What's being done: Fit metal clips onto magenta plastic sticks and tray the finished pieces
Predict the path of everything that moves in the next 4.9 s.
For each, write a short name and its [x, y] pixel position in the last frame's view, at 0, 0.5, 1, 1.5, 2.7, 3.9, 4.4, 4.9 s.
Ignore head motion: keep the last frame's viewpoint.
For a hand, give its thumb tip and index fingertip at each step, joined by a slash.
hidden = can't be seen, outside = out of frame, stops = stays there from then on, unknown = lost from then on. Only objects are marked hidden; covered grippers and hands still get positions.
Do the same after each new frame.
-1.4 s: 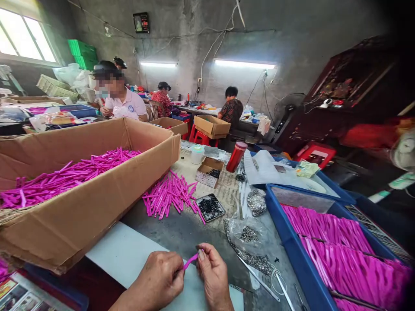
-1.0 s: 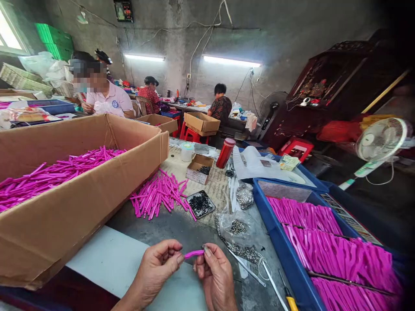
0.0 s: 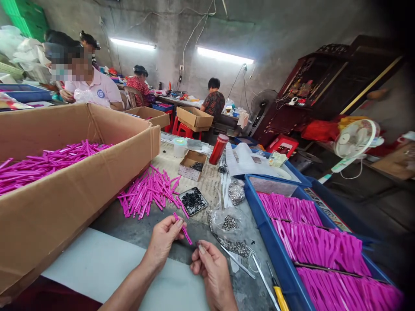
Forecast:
magenta plastic stick: [183, 229] [177, 226] [178, 227] [178, 227] [174, 218] [181, 221] [181, 224] [182, 224]
left hand: [185, 221]/[184, 225] [181, 217]/[180, 221] [182, 218]/[181, 225] [182, 218]/[180, 226] [182, 218]/[177, 227] [184, 223]/[186, 231] [184, 224]/[187, 233] [184, 225]/[187, 235]
right hand: [200, 245]/[196, 245] [207, 207]/[203, 207] [198, 207]/[196, 210] [196, 206]/[195, 209] [184, 220]/[187, 224] [188, 218]/[189, 223] stops

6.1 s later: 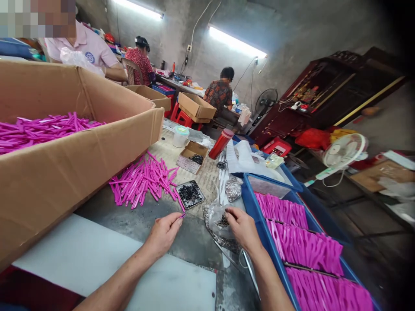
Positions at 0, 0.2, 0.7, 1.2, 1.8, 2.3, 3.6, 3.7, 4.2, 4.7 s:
magenta plastic stick: [182, 215] [182, 215] [183, 215] [183, 215] [183, 214] [184, 215] [190, 224] [192, 225] [201, 235] [206, 238]
small metal clip: hidden hidden hidden hidden hidden [225, 214] [196, 228] [198, 228] [204, 233] [208, 238]
left hand: [182, 219]/[183, 227] [182, 219]/[184, 223] [182, 220]/[183, 225] [182, 219]/[182, 225] [183, 219]/[183, 224] [182, 218]/[185, 221] [187, 230]/[194, 222] [189, 233]/[196, 224] [198, 241]/[207, 233] [202, 249]/[213, 240]
right hand: [228, 213]/[223, 213] [226, 217]/[222, 219] [224, 220]/[221, 222] [224, 221]/[221, 223] [223, 220]/[219, 223] [228, 214]/[225, 219] [199, 229]/[197, 227] [201, 229]/[199, 228] [205, 235]/[203, 234] [210, 241]/[206, 241]

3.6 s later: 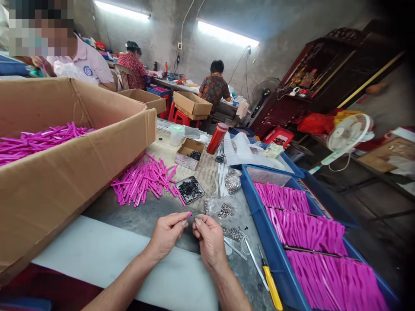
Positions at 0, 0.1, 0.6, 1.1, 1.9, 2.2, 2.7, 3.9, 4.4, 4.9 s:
magenta plastic stick: [189, 216] [190, 217] [198, 225] [203, 228] [203, 229] [202, 230] [203, 227] [193, 220] stops
small metal clip: [195, 219] [196, 219] [201, 223] [205, 227] [205, 229] [204, 228] [205, 226] hidden hidden hidden
left hand: [186, 222]/[192, 214] [187, 224]/[194, 216] [195, 230]/[204, 222] [199, 237]/[209, 228] [200, 238]/[209, 228] [200, 238]/[207, 228] [199, 236]/[208, 227] [186, 232]/[195, 219] stops
right hand: [196, 220]/[195, 219] [198, 220]/[197, 219] [202, 225]/[200, 224] [207, 230]/[203, 230] [207, 227]/[200, 232] [207, 228]/[200, 231] [206, 228]/[200, 227] [202, 234]/[201, 238] [202, 233]/[198, 235] [203, 230]/[198, 233]

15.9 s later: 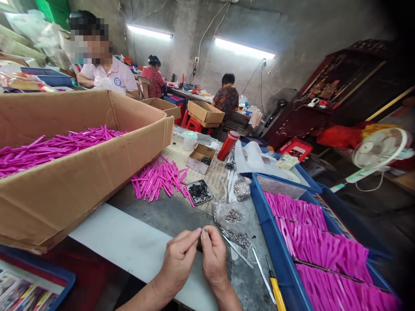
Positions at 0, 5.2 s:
left hand: [198, 240]/[206, 232] [138, 192]/[140, 192]

